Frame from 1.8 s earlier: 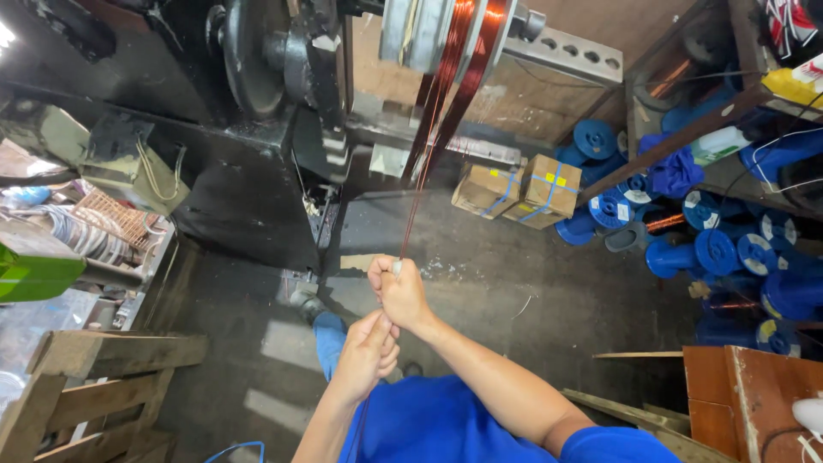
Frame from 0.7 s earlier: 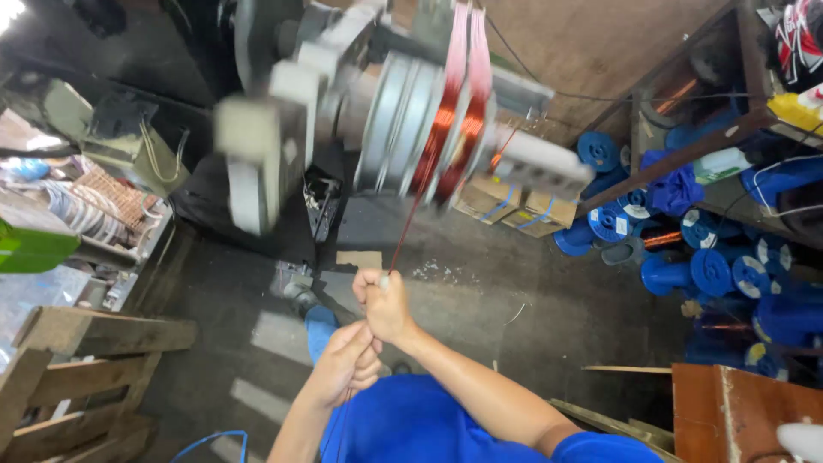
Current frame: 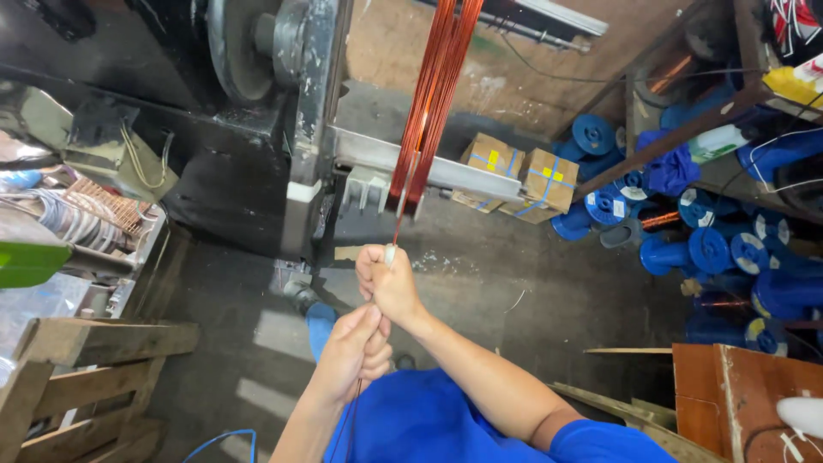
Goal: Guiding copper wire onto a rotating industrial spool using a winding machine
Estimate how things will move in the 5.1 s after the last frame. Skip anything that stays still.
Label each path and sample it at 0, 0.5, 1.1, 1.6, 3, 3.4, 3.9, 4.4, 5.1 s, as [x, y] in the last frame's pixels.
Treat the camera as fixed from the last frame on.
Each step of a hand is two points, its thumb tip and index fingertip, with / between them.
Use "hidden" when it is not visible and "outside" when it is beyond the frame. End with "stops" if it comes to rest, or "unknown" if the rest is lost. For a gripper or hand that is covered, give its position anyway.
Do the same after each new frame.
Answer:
copper wire strand: [396, 233] [404, 202] [401, 209] [388, 246] [396, 219] [391, 227] [391, 224] [399, 222] [394, 235]
small white wire guide tube: [390, 255] [394, 231] [389, 240] [378, 266] [385, 253] [384, 248] [382, 257] stops
left hand: [378, 308]/[382, 332] [379, 287]/[385, 315] [376, 297]/[381, 327] [369, 305]/[377, 325] [372, 312]/[378, 342] [373, 299]/[377, 324] [368, 312]/[372, 341] [374, 304]/[379, 329] [375, 295]/[380, 317]
right hand: [369, 274]/[369, 280] [368, 248]/[371, 257] [361, 259]/[364, 270] [369, 276]/[363, 286] [360, 277]/[362, 288] [362, 268]/[362, 275] [356, 279]/[358, 287] [369, 270]/[366, 283] [375, 266]/[368, 276]

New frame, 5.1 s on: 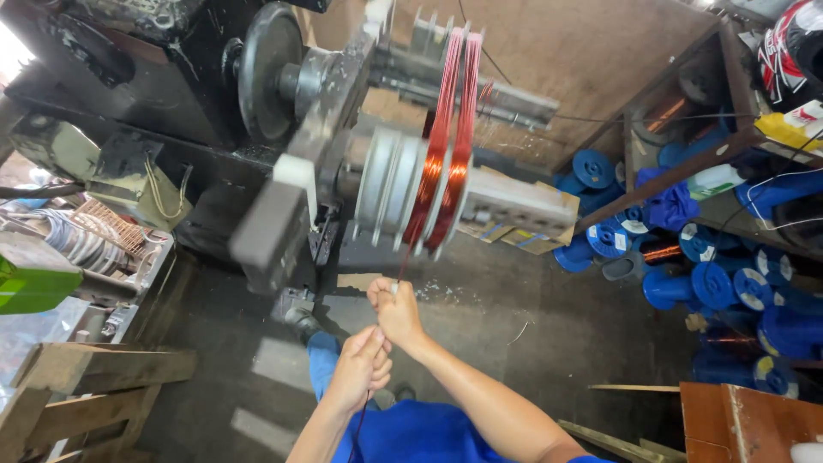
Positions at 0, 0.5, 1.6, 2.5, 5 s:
copper wire strand: [403, 268] [406, 257] [407, 271] [409, 272] [393, 286]
small white wire guide tube: [393, 288] [396, 288] [403, 293] [387, 340] [367, 392]
left hand: [382, 328]/[386, 350] [379, 343]/[383, 371] [386, 338]/[394, 360] [388, 355]/[392, 375] [364, 417]/[361, 413]
right hand: [383, 299]/[376, 308] [372, 306]/[372, 316] [391, 302]/[385, 311] [383, 306]/[381, 314] [394, 321]/[381, 325]

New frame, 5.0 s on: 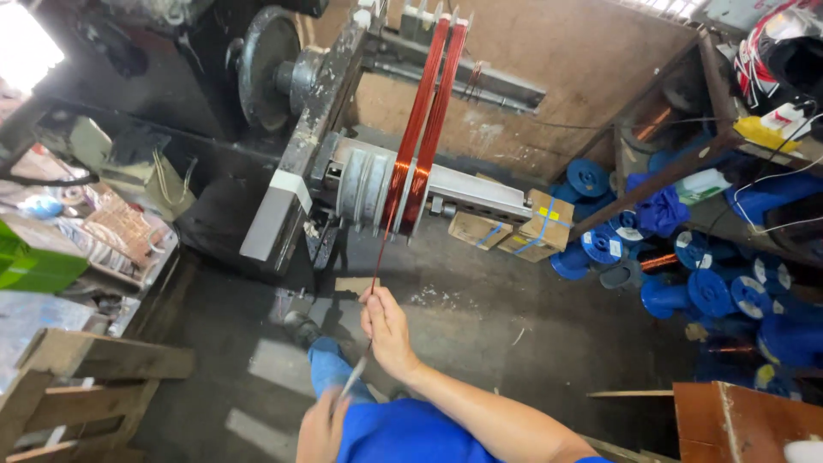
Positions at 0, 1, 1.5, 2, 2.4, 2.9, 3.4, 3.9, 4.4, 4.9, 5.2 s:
copper wire strand: [377, 273] [354, 289] [383, 133] [371, 237] [375, 272] [373, 255] [364, 264] [365, 269] [371, 249] [364, 252] [355, 270]
small white wire guide tube: [352, 379] hidden hidden hidden hidden hidden hidden hidden hidden hidden [341, 319]
right hand: [372, 298]/[361, 303] [357, 200]/[349, 221] outside [405, 124]/[395, 125] [380, 218]/[371, 222] [363, 267]/[355, 272] [353, 278]/[343, 285] [354, 284]/[348, 302] [341, 283]/[329, 310] [343, 263]/[315, 299] [309, 308]/[311, 301]

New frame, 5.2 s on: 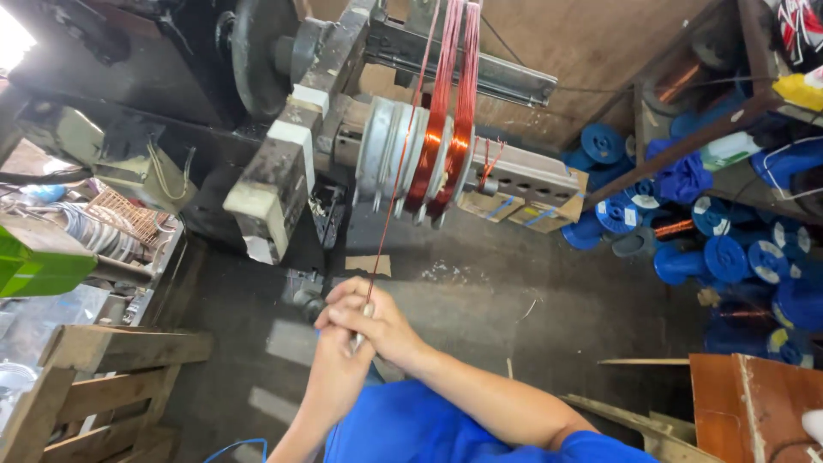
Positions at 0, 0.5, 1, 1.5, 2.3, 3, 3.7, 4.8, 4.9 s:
copper wire strand: [375, 270] [381, 243] [397, 157] [376, 259] [376, 270] [373, 247] [374, 274] [384, 266] [384, 263]
small white wire guide tube: [364, 322] [370, 286] [389, 186] [370, 287] [368, 303] [362, 303] [366, 314] stops
left hand: [370, 331]/[381, 310] [361, 325]/[362, 317] [385, 231]/[385, 233] [367, 314]/[371, 315] [364, 325]/[364, 313] [354, 316]/[351, 319] [369, 334]/[364, 317] [373, 333]/[375, 332] [372, 331]/[374, 328]
right hand: [331, 314]/[333, 304] [338, 304]/[329, 314] [359, 199]/[344, 215] [346, 295]/[330, 309] [346, 308]/[332, 323] [328, 305]/[315, 325] [353, 312]/[340, 327] [359, 321]/[353, 329] [359, 319]/[352, 328]

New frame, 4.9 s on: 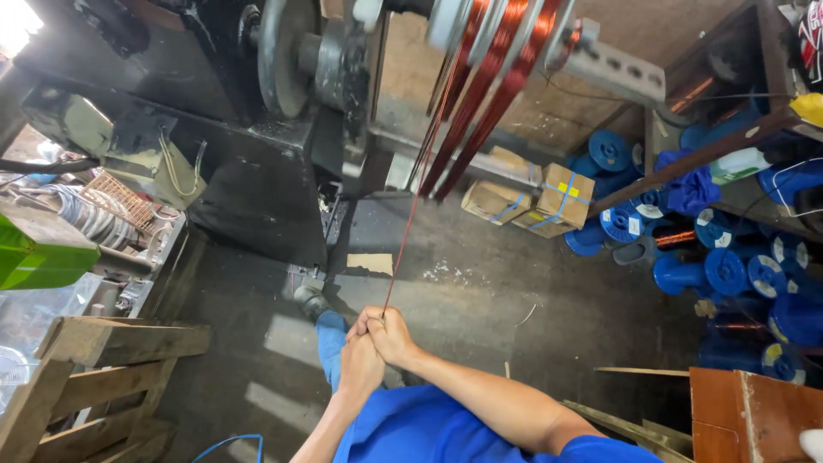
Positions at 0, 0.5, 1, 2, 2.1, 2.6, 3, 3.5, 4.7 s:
copper wire strand: [396, 268] [396, 265] [397, 234] [402, 265] [415, 241] [406, 254] [393, 266] [393, 271] [406, 246]
small white wire guide tube: [382, 323] [389, 298] [385, 275] [395, 296] [403, 288] [393, 303] [383, 307] [379, 325] [395, 287]
left hand: [381, 336]/[382, 332] [382, 320]/[383, 325] [372, 309]/[368, 311] [385, 322]/[385, 325] [391, 322]/[386, 326] [386, 317]/[386, 292] [378, 332]/[373, 333] [378, 341]/[377, 346] [391, 313]/[392, 316]
right hand: [370, 325]/[363, 335] [371, 303]/[364, 313] [356, 282]/[351, 294] [370, 302]/[363, 309] [370, 304]/[365, 314] [355, 305]/[354, 324] [360, 316]/[345, 327] [363, 326]/[354, 336] [372, 294]/[359, 312]

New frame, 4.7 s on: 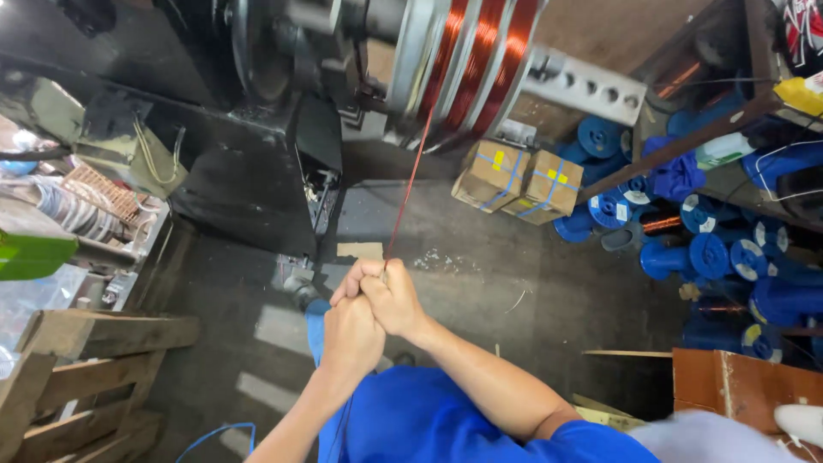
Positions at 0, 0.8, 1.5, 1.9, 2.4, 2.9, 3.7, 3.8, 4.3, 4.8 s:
copper wire strand: [395, 234] [384, 265] [376, 265] [384, 244] [379, 256] [382, 263] [380, 274] [382, 271] [388, 235] [384, 252]
small white wire guide tube: [383, 275] [376, 294] [369, 291] [374, 284] [367, 299] [367, 310] [370, 322] [369, 323] [372, 311] [375, 297]
left hand: [380, 302]/[381, 304] [373, 322]/[374, 324] [366, 315]/[366, 312] [367, 311]/[371, 315] [367, 323]/[364, 320] [365, 327]/[364, 322] [369, 337]/[371, 341] [369, 336]/[373, 325] [371, 307]/[371, 315] [371, 326]/[372, 338]
right hand: [360, 283]/[347, 300] [355, 305]/[349, 312] [352, 298]/[346, 310] [351, 294]/[344, 304] [341, 310]/[337, 322] [346, 317]/[339, 328] [357, 325]/[351, 335] [355, 324]/[351, 334] [360, 280]/[353, 284] [354, 307]/[349, 319]

